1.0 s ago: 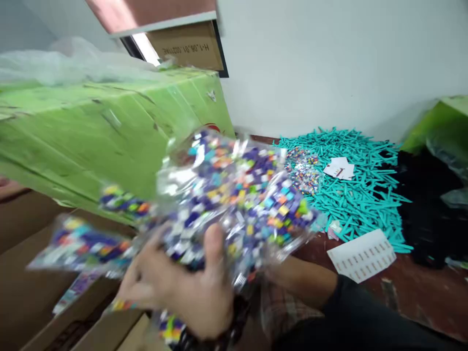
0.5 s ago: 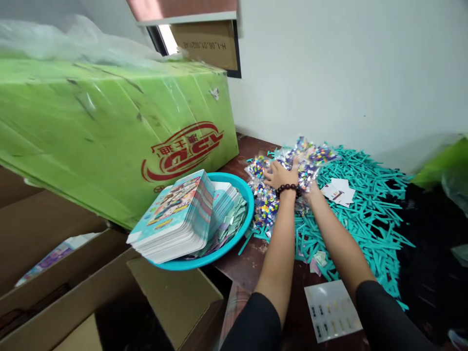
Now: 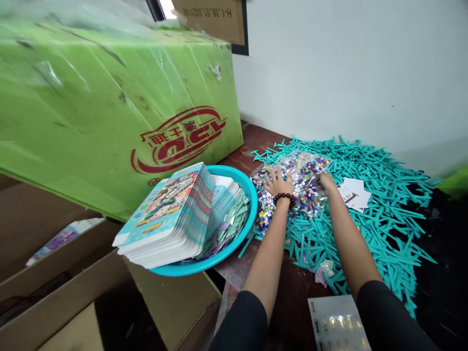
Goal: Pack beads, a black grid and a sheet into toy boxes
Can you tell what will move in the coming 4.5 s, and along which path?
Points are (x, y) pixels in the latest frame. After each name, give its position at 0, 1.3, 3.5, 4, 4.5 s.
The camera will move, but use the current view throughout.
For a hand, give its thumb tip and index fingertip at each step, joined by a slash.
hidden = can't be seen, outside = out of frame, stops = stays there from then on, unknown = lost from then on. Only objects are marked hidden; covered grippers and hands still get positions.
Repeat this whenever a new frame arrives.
large bunch of clear bead bags: (296, 183) (293, 193) (275, 215) stops
single clear bead bag: hidden outside (282, 236) (298, 188) hidden
left hand: (288, 172)/(278, 166) (305, 221)/(299, 199) unknown
right hand: (320, 168)/(316, 171) (300, 186)/(299, 177) (294, 253)/(293, 236) (296, 196)/(293, 185) (272, 344)/(263, 320)

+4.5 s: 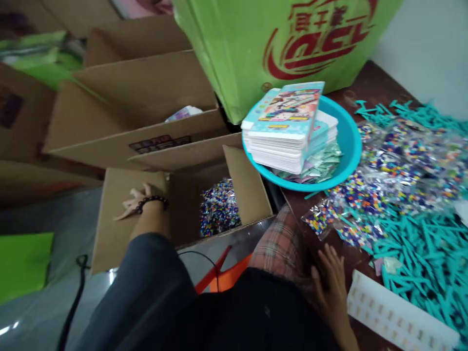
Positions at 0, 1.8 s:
right hand: (314, 267)/(317, 249) (242, 237)/(249, 214)

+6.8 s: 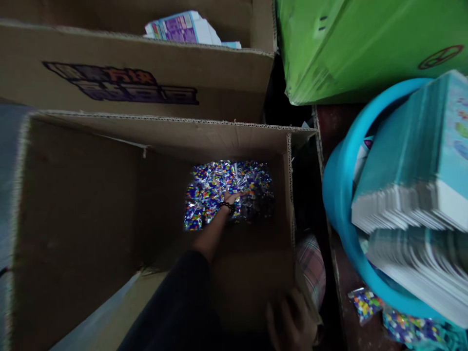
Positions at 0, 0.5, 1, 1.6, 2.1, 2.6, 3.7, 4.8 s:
brown cardboard box with flaps: (194, 219) (208, 285) (301, 227) (301, 227) hidden hidden hidden hidden
small bunch of clear bead bags: hidden hidden hidden (361, 218) (359, 211) (358, 217) (345, 223) (345, 223)
right hand: (274, 312)/(267, 304) (264, 307)/(267, 297) outside outside outside outside outside outside

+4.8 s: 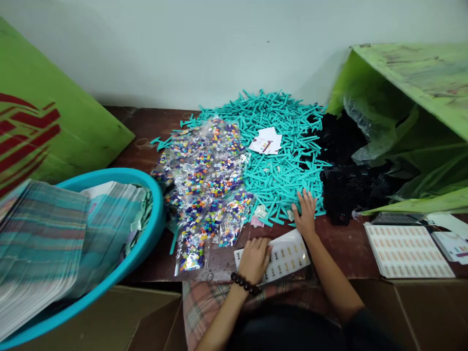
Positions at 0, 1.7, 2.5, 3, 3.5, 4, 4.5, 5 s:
white sticker sheet: (276, 258) (125, 203) (128, 224) stops
handful of teal plastic sticks: hidden hidden hidden hidden (244, 113) (244, 107) (273, 83) (275, 174)
left hand: (269, 247)/(271, 243) (134, 212)/(98, 200) (244, 151)/(235, 133) (255, 131)/(250, 117) (249, 128)/(246, 117) (249, 119)/(246, 111) (278, 92)/(275, 84) (278, 180)/(284, 172)
right hand: (295, 206)/(297, 193) (300, 205)/(299, 196) (294, 209)/(292, 201) (294, 207)/(290, 203) (291, 210)/(289, 205) (293, 208)/(288, 205) (296, 204)/(293, 200) (301, 206)/(312, 195)

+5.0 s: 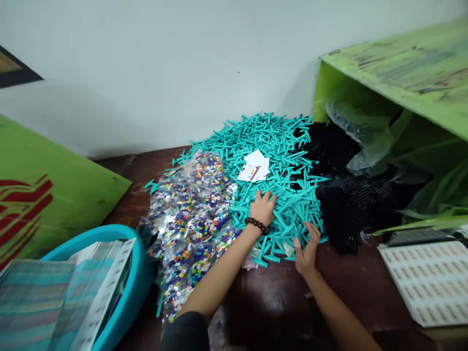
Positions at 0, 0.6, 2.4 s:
left hand: (269, 209)/(276, 197) (275, 222)/(282, 198) (270, 146)/(269, 134)
right hand: (297, 238)/(307, 224) (291, 233)/(291, 219) unknown

